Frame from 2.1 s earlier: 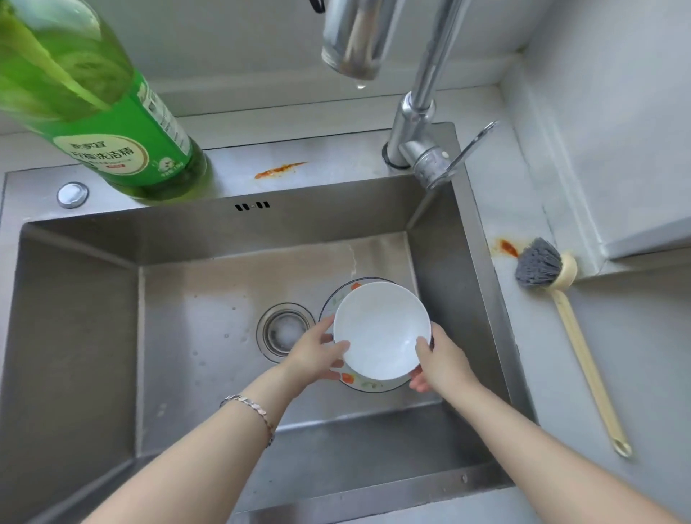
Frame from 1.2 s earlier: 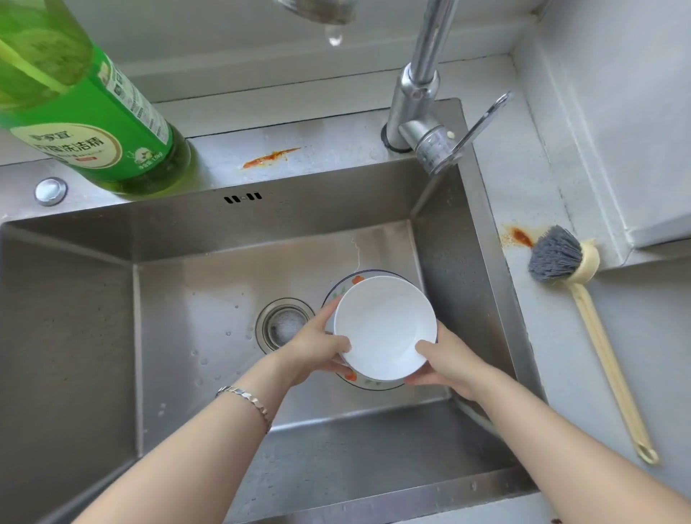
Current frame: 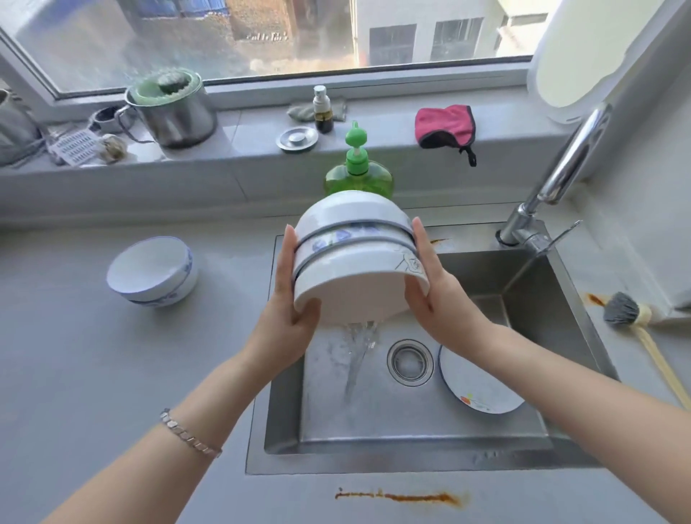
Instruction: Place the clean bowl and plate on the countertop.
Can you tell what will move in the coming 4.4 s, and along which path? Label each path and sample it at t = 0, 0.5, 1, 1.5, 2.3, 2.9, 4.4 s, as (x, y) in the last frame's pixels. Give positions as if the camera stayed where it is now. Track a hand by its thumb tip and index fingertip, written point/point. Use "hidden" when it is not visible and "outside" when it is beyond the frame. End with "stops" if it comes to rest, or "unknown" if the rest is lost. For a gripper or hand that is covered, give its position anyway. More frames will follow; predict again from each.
stack of three white bowls: (357, 259) (356, 260) (359, 265) (364, 233) (376, 241) (329, 341) (116, 343)
left hand: (316, 296)/(295, 230) (313, 297)/(293, 231) (319, 300)/(291, 222) (318, 272)/(294, 186) (328, 276)/(303, 195) (288, 375)/(301, 303) (332, 368)/(343, 363)
right hand: (396, 271)/(412, 213) (403, 283)/(416, 221) (405, 286)/(423, 225) (411, 257)/(436, 197) (414, 266)/(439, 201) (376, 339)/(353, 295) (370, 384)/(367, 376)

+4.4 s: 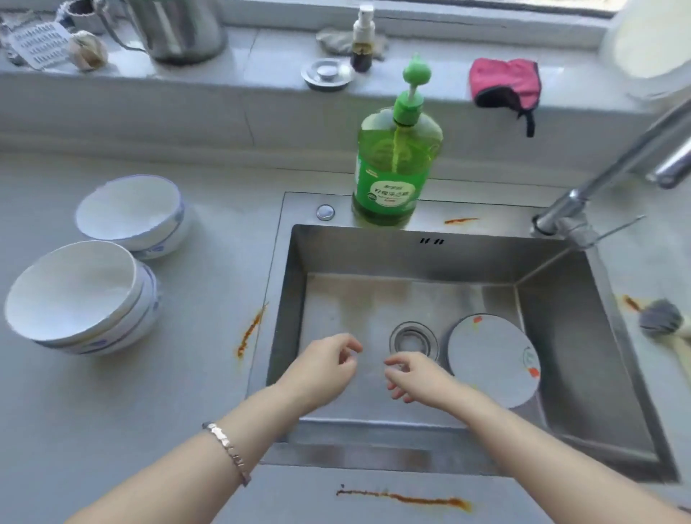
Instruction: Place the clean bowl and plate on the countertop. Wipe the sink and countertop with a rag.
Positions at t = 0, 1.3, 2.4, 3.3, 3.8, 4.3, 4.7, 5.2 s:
stacked floral plates: (493, 361) (490, 324) (496, 263) (505, 266) (368, 359) (105, 464) (78, 456) (180, 408)
left hand: (353, 353)/(364, 348) (430, 330)/(437, 312) (387, 283)/(388, 245) (388, 281)/(397, 243) (275, 377)/(288, 346) (35, 502)/(60, 456) (49, 469)/(32, 434) (435, 351)/(440, 347)
right hand: (388, 372)/(382, 362) (532, 338)/(521, 336) (551, 282)/(569, 245) (562, 284)/(573, 243) (440, 342)/(416, 330) (207, 420)/(184, 416) (171, 421)/(177, 405) (503, 382)/(490, 368)

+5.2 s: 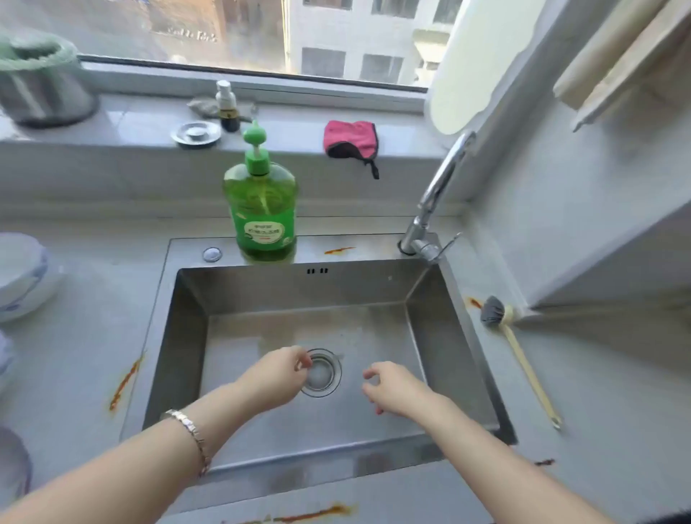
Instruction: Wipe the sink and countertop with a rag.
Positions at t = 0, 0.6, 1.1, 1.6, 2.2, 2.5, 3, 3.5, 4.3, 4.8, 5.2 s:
wooden-handled dish brush: (516, 350) (510, 327) (378, 257) (358, 238) (346, 132) (371, 98) (363, 119) stops
green dish soap pump bottle: (262, 205) (262, 205) (262, 205) (269, 211) (245, 110) (271, 93) (286, 86) (283, 101) stops
pink rag with black trim: (351, 140) (351, 140) (351, 140) (351, 140) (351, 140) (351, 140) (351, 140) (355, 139) (273, 237) (353, 236) (350, 249)
left hand: (302, 364)/(311, 361) (377, 324)/(383, 324) (276, 208)/(225, 143) (279, 213)/(256, 174) (263, 86)/(218, 22) (296, 59)/(259, 4) (296, 56)/outside (266, 107)/(254, 79) (208, 271)/(208, 244) (221, 272)/(205, 251) (292, 259)/(292, 246)
right hand: (366, 383)/(361, 373) (524, 335)/(515, 336) (378, 255)/(372, 263) (356, 232)/(351, 243) (339, 123)/(345, 144) (369, 82)/(370, 95) (336, 102)/(335, 107) (328, 154)/(338, 134) (247, 239)/(251, 220) (330, 239)/(333, 226) (337, 253)/(328, 245)

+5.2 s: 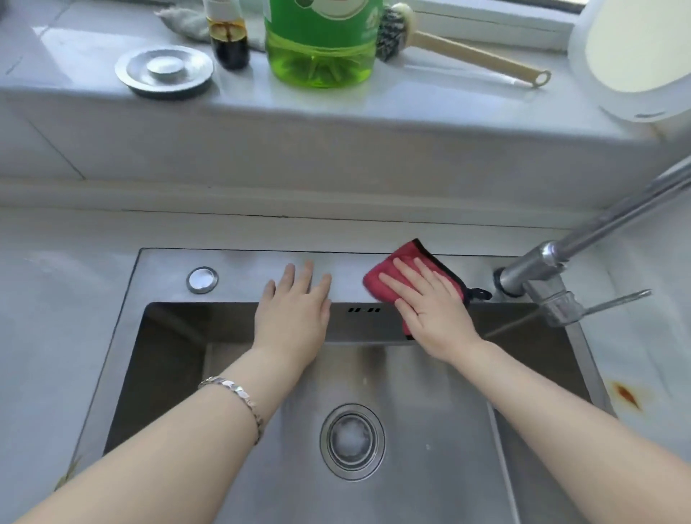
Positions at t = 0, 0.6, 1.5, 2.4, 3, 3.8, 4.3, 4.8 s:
pink rag with black trim: (416, 281) (478, 308) (568, 256) (652, 426) (676, 464) outside outside outside
left hand: (324, 295)/(324, 270) (345, 301)/(324, 277) (489, 320)/(477, 280) (502, 418)/(487, 386) outside/(463, 516) outside outside outside
right hand: (398, 295)/(381, 270) (474, 320)/(454, 298) (537, 256)/(525, 230) (628, 435)/(598, 397) (637, 458)/(618, 414) outside outside outside

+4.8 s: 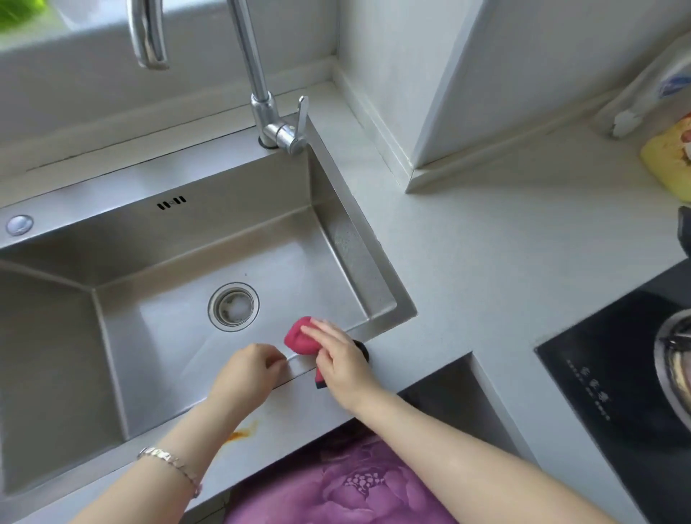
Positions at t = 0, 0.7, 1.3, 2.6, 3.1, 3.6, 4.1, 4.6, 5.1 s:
pink rag with black trim: (318, 346) (422, 307) (349, 375) (125, 438) (66, 461) outside outside outside outside
left hand: (278, 359)/(287, 367) (238, 370)/(246, 368) (36, 494)/(51, 481) outside/(20, 507) outside outside outside outside outside
right hand: (323, 347)/(305, 324) (395, 316)/(388, 283) (316, 380)/(333, 346) (115, 430)/(134, 414) (12, 494)/(41, 470) outside outside outside outside

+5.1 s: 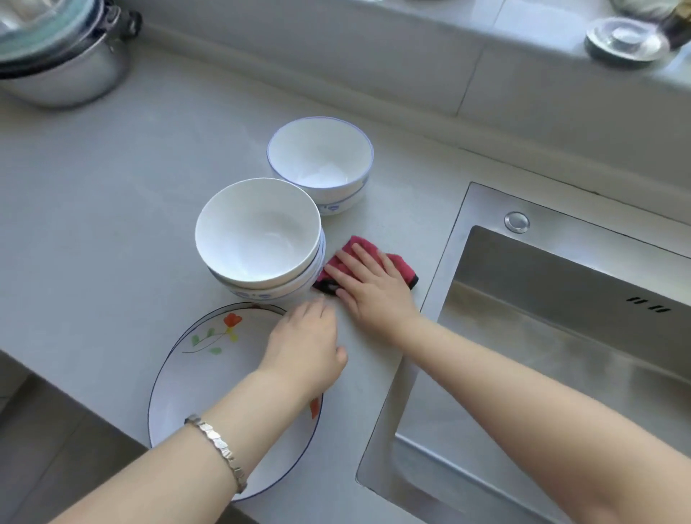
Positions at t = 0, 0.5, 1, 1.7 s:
pink rag with black trim: (367, 270) (418, 220) (403, 164) (456, 327)
left hand: (346, 332)/(337, 292) (384, 328)/(377, 265) (384, 330)/(378, 267) (382, 333)/(376, 273)
right hand: (337, 291)/(331, 279) (399, 231)/(394, 224) (375, 169)/(367, 155) (461, 328)/(450, 311)

